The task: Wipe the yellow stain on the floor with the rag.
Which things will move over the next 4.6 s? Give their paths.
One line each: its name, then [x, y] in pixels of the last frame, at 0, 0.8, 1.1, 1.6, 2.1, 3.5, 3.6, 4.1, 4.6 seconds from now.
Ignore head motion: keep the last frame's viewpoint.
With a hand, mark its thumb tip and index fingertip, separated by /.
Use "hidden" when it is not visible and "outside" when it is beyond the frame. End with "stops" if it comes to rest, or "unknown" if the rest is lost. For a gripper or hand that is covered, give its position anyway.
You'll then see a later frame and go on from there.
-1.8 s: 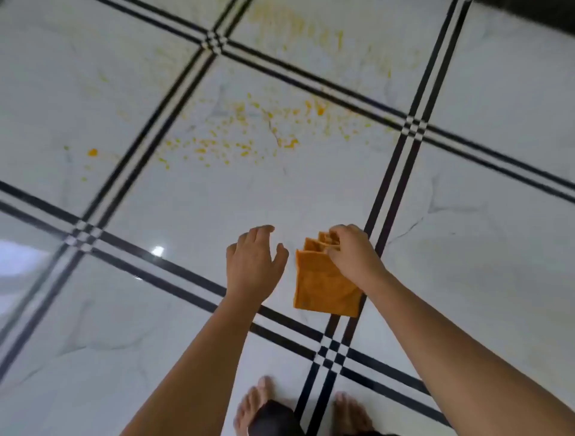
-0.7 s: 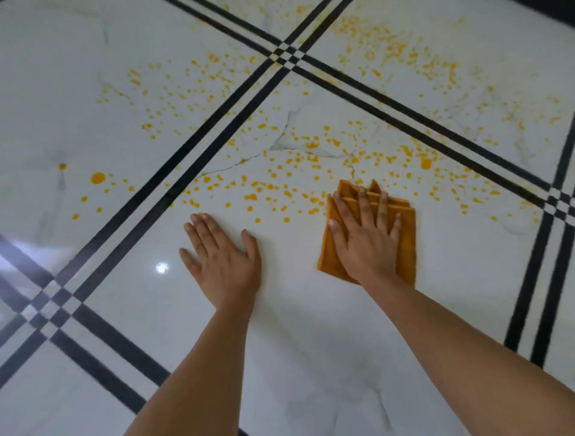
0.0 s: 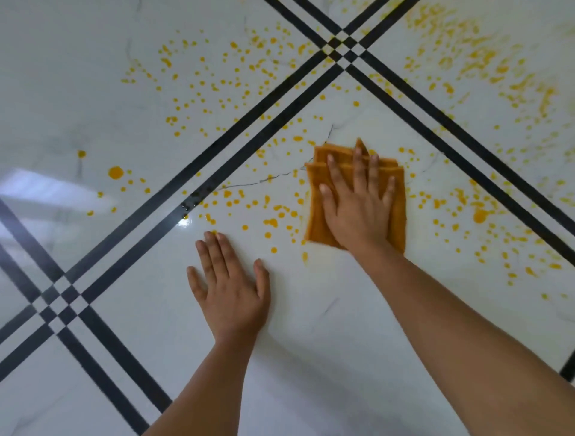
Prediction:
folded orange rag: [356, 200] [323, 222] [303, 213] [242, 205] [232, 175] [439, 195] [451, 182] [450, 209] [474, 206]
left hand: [255, 261]/[214, 234] [253, 263]/[214, 235] [184, 248]/[147, 221] [161, 246]/[127, 223] [161, 246]/[127, 225] [355, 192]/[337, 155] [360, 191]/[341, 156] [355, 193]/[336, 160] [383, 196]/[352, 163]
right hand: [321, 185]/[331, 154] [289, 219]/[284, 187] [263, 213]/[260, 181] [214, 231]/[193, 205] [198, 178]/[199, 145] [398, 206]/[392, 171] [415, 172]/[426, 144] [412, 224]/[400, 193] [512, 239]/[522, 211]

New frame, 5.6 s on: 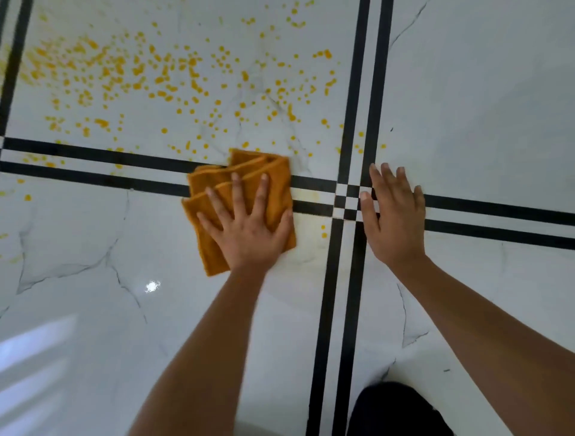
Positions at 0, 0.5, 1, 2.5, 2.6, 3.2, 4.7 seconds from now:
folded orange rag: [241, 211] [325, 196] [342, 120] outside [276, 11] [263, 44] outside
left hand: [290, 211]/[262, 177] [365, 204]/[362, 171] [383, 126]/[373, 92] [308, 1]/outside [314, 37]/outside [305, 61]/[293, 24] outside
right hand: [364, 192]/[373, 168] [416, 135]/[430, 109] [424, 132]/[434, 110] [340, 35]/[354, 17] [341, 36]/[354, 19] [339, 36]/[355, 17] outside

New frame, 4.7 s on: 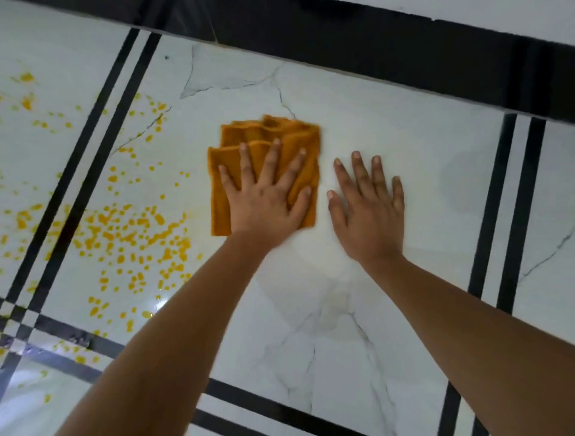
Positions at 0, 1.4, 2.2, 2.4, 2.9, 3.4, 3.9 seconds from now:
folded orange rag: [264, 177] [228, 341] [223, 345] [188, 378] [194, 353] [172, 320] [161, 264]
left hand: [307, 183]/[297, 143] [167, 401]/[138, 358] outside/[91, 407] outside/[84, 413] outside/[91, 406] [137, 428]/[98, 401] [94, 350]/[58, 326]
right hand: [334, 193]/[342, 161] [218, 360]/[224, 295] [200, 377]/[203, 352] [170, 376]/[161, 361] [153, 383]/[146, 335] [146, 362]/[128, 328] [125, 291]/[116, 253]

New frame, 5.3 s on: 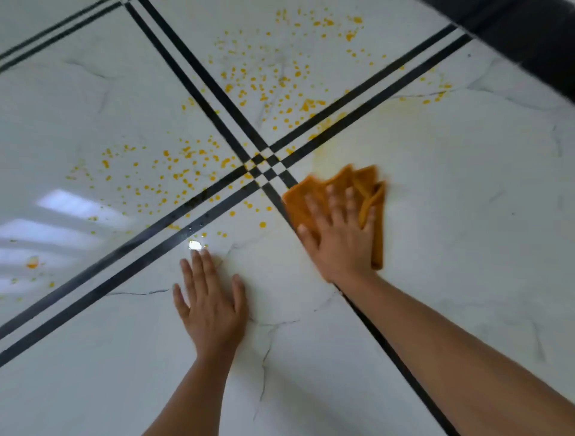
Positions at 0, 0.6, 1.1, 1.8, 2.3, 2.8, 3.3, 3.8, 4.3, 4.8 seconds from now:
folded orange rag: [337, 218] [264, 232] [268, 239] [284, 237] [341, 184] [402, 95] [422, 97] [397, 78] [386, 113] [378, 128]
left hand: [233, 277]/[201, 251] [213, 292]/[178, 269] [211, 291]/[175, 269] [216, 293]/[182, 269] [378, 168]/[354, 140] [438, 90]/[436, 65] [458, 95]/[461, 70] [435, 71]/[425, 49] [413, 113]/[413, 92] [418, 126]/[405, 97]
right hand: [302, 226]/[308, 198] [231, 240]/[235, 207] [236, 250]/[238, 220] [312, 214]/[317, 186] [446, 137]/[461, 117] [459, 138]/[478, 120] [460, 138]/[478, 121] [461, 138]/[479, 121] [461, 137]/[479, 121] [464, 134]/[481, 117]

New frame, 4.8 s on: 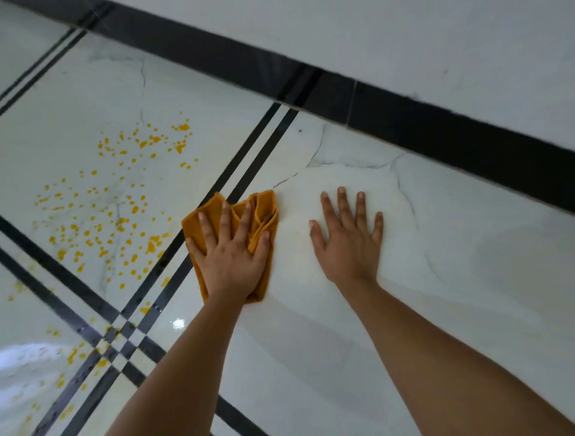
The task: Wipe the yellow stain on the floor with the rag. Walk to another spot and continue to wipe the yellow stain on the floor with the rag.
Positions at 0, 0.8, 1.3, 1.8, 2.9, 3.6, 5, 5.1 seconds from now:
folded orange rag: [232, 245] outside hidden hidden hidden hidden hidden hidden
left hand: [266, 232]/[246, 201] outside unknown
right hand: [316, 222]/[329, 193] outside unknown

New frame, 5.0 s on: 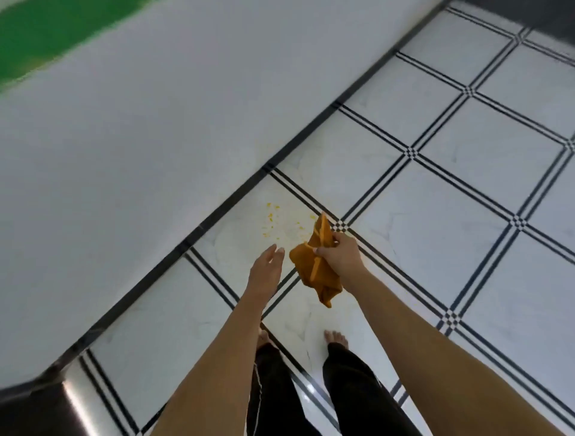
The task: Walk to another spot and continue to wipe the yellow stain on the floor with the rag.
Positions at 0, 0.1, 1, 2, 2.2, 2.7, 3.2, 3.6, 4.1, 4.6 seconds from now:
folded orange rag: [317, 261] [312, 260] [294, 257] [293, 222] [278, 211] [275, 202] [272, 201] [269, 215] [280, 229] [284, 246]
left hand: [282, 247]/[277, 243] [281, 243]/[277, 239] [271, 250]/[266, 241] [252, 226]/[242, 219] [252, 226]/[242, 220] [252, 226]/[242, 220] [252, 226]/[242, 220] [252, 225]/[243, 218] [247, 238]/[240, 229] [257, 246]/[252, 236]
right hand: [314, 248]/[320, 237] [310, 249]/[316, 242] [284, 254]/[290, 243] [281, 219]/[285, 209] [266, 211]/[268, 202] [265, 205]/[263, 196] [260, 201]/[261, 192] [259, 218]/[257, 209] [266, 227]/[270, 218] [276, 252]/[272, 242]

